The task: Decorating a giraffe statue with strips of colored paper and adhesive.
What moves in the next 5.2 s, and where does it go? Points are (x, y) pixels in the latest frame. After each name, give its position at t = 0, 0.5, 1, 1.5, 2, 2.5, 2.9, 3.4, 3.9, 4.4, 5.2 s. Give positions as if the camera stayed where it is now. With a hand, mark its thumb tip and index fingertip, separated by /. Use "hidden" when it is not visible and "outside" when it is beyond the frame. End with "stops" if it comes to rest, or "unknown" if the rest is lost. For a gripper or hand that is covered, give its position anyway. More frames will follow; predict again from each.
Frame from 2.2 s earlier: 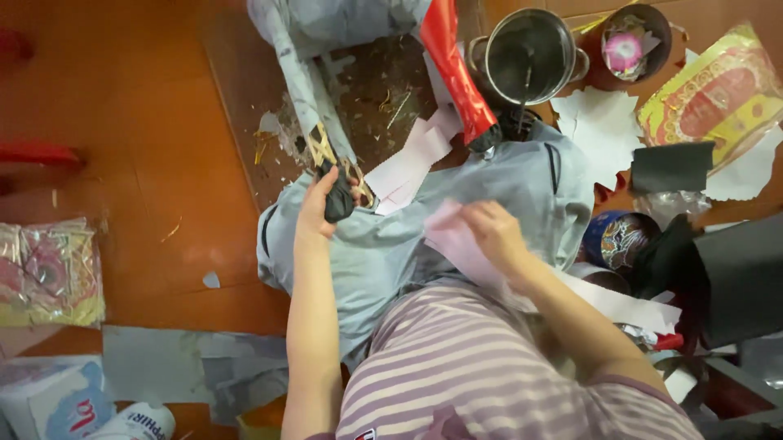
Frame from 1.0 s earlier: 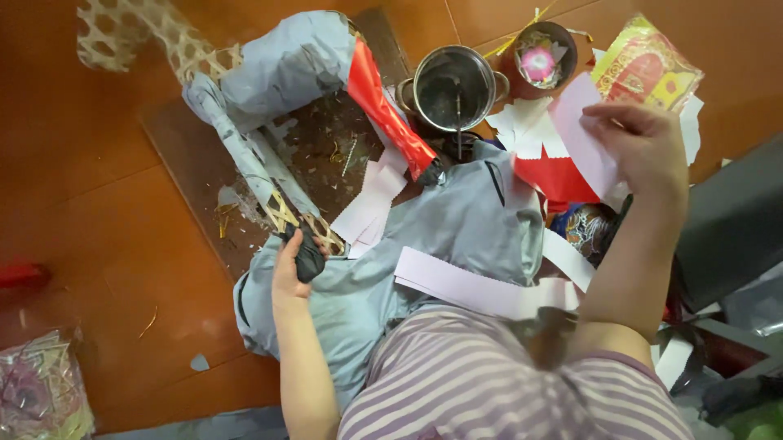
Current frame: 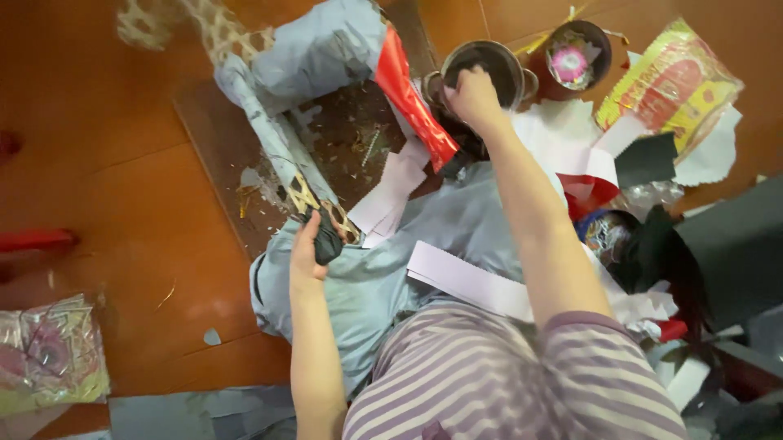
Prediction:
paper-covered woven giraffe statue: (316, 55) (292, 71) (302, 83) (290, 90) (303, 97) (300, 102) (286, 70) (281, 82) (290, 88) (295, 67) (277, 53)
red paper strip with white back: (587, 177) (496, 153) (415, 190) (402, 178) (413, 180) (403, 183) (384, 188) (392, 209) (226, 209) (305, 169) (261, 177)
left hand: (315, 212)/(328, 216) (307, 211)/(323, 215) (264, 232)/(282, 219) (286, 234)/(292, 233) (293, 240)/(298, 240) (320, 227)/(297, 219) (321, 221)/(293, 210) (311, 224)/(277, 210) (269, 162)/(259, 150) (321, 198)/(297, 199) (294, 205)/(257, 192)
right hand: (451, 85)/(461, 84) (438, 109)/(437, 103) (308, 245)/(284, 233) (342, 246)/(342, 252) (333, 215)/(335, 220) (326, 223)/(325, 220) (314, 215)/(307, 210) (297, 200)/(292, 202) (306, 203)/(302, 193) (330, 180)/(325, 181) (278, 190)/(279, 195)

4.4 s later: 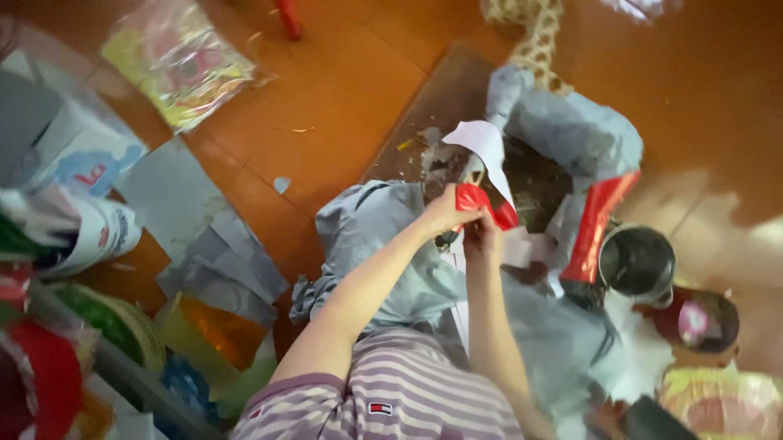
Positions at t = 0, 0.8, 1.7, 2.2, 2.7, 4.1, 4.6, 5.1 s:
paper-covered woven giraffe statue: (573, 128) (586, 114) (573, 118) (572, 122) (587, 126) (591, 127) (584, 127) (571, 128)
red paper strip with white back: (487, 183) (469, 159) (516, 189) (502, 186) (468, 193) (465, 195) (464, 193) (448, 207)
left hand: (482, 214)/(458, 192) (471, 200)/(459, 165) (488, 183)/(474, 143) (474, 197)/(460, 159) (482, 153)/(462, 107) (484, 179)/(471, 124) (501, 151)/(493, 110) (479, 169)/(473, 145)
right hand: (486, 207)/(481, 203) (463, 176)/(456, 179) (482, 189)/(477, 196) (480, 167)/(470, 170) (475, 164)/(470, 163) (484, 144)/(473, 144) (500, 158)/(493, 156) (487, 141)/(478, 148)

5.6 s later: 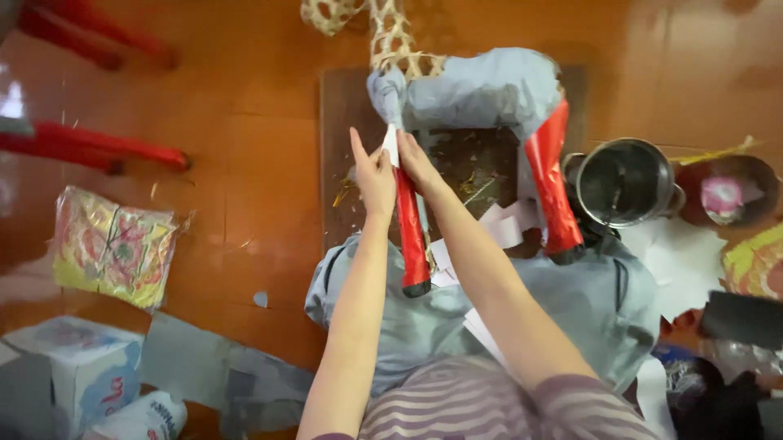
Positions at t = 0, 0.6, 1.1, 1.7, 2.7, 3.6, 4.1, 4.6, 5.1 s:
paper-covered woven giraffe statue: (471, 93) (477, 99) (462, 99) (469, 100) (452, 103) (442, 69) (442, 68) (449, 50) (471, 32)
red paper strip with white back: (409, 222) (408, 231) (403, 212) (411, 213) (403, 211) (394, 186) (392, 183) (395, 170) (465, 129)
thin dark glue brush: (615, 202) (619, 197) (529, 189) (427, 181) (613, 192) stops
left hand: (385, 151)/(351, 129) (408, 154)/(391, 130) (379, 145)/(378, 129) (374, 149)/(383, 133) (360, 143)/(361, 121) (400, 172)/(376, 148) (401, 172)/(373, 153) (368, 196)/(367, 188) (333, 217)/(363, 197)
right hand: (400, 136)/(395, 137) (606, 229)/(613, 216) (550, 227)/(540, 211) (453, 206)/(439, 186) (438, 182)/(446, 174) (397, 123)/(394, 133) (395, 108)/(372, 122) (421, 188)/(401, 184) (496, 189)/(468, 173)

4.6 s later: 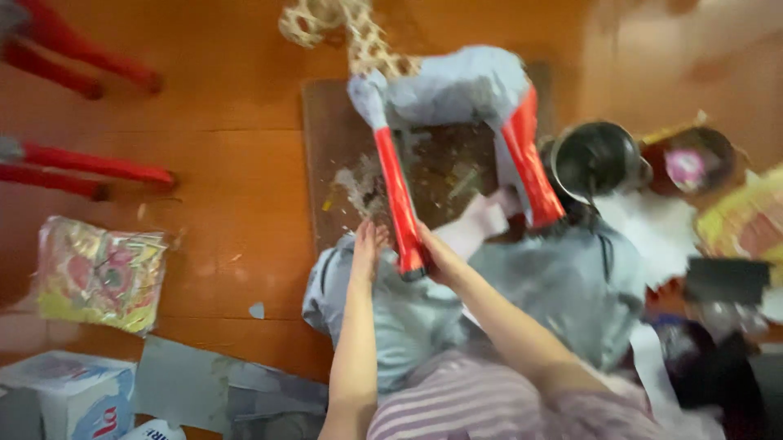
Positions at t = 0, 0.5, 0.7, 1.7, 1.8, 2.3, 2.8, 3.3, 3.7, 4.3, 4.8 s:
paper-covered woven giraffe statue: (443, 88) (464, 72) (410, 88) (398, 135) (401, 137) (351, 166) stops
red paper strip with white back: (398, 198) (466, 157) (479, 169) (443, 212) (446, 214) (436, 215) (436, 215) (436, 215) (436, 215) (436, 215) hidden
single black paper sheet: hidden hidden hidden hidden hidden (554, 256) (493, 270) (488, 277) (486, 262) (457, 277) (436, 249)
stack of black paper sheets: (727, 280) (727, 280) (727, 280) outside outside (576, 259) (692, 283) (696, 325) stops
left hand: (371, 224)/(369, 216) (344, 248)/(371, 226) (389, 241)/(395, 211) (419, 271)/(419, 270) (430, 273)/(428, 271) (530, 288)/(527, 267) (458, 274)/(464, 268) (449, 272)/(453, 268) (438, 273)/(439, 262) (441, 286)/(442, 272) (417, 253)/(434, 249)
right hand: (424, 212)/(403, 210) (499, 209)/(470, 196) (588, 236)/(591, 224) outside outside (538, 300)/(561, 303) (746, 295)/outside (570, 294)/(580, 249) (504, 254)/(501, 251) (471, 249)/(468, 234) (476, 291)/(463, 263)

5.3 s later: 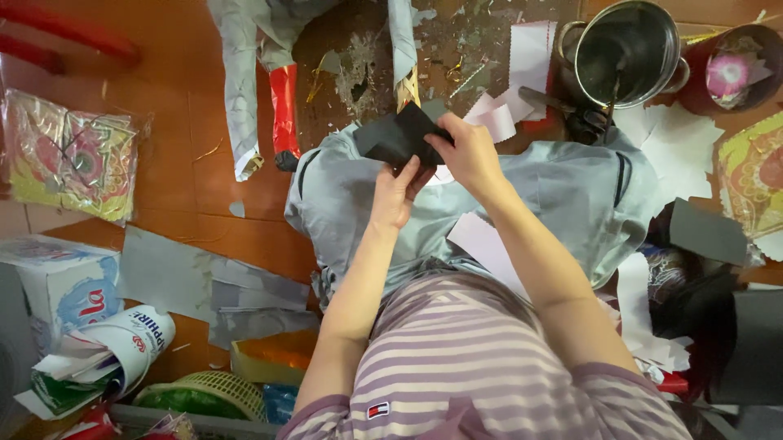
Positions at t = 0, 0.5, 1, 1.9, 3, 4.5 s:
paper-covered woven giraffe statue: (300, 12) (301, 11) (298, 14) (308, 8) outside (318, 4)
red paper strip with white back: (489, 251) (489, 251) (489, 251) (489, 251) (531, 244) (512, 124)
single black paper sheet: (404, 137) (415, 141) (428, 145) (417, 146) (413, 152) (414, 172)
left hand: (417, 160)/(413, 144) (417, 119)/(406, 112) (429, 120)/(407, 96) (420, 123)/(411, 103) (426, 125)/(427, 122) (371, 120)/(411, 123)
right hand: (428, 137)/(440, 130) (421, 129)/(424, 121) (467, 129)/(469, 128) (428, 139)/(438, 129) (511, 203)/(518, 204) (418, 167)/(401, 145)

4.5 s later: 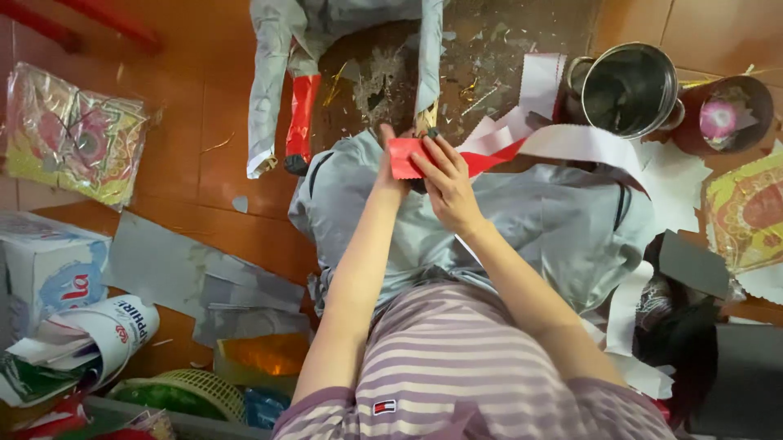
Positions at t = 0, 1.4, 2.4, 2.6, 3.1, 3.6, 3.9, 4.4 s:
paper-covered woven giraffe statue: (349, 12) (352, 7) (376, 0) outside outside outside outside (308, 17)
red paper strip with white back: (538, 141) (543, 134) (519, 129) (425, 106) (382, 109) (476, 81) (438, 132) (433, 138)
left hand: (384, 127)/(422, 134) (430, 155)/(425, 139) (424, 166)/(392, 129) (375, 153)/(346, 142) (374, 104)/(378, 98) (458, 131)/(439, 93) (434, 138)/(420, 127) (440, 144)/(420, 127)
right hand: (427, 176)/(414, 154) (449, 163)/(455, 159) (428, 139)/(423, 139) (428, 138)/(423, 137) (420, 142)/(430, 127) (457, 132)/(454, 133) (447, 122)/(444, 117) (471, 112)/(454, 103)

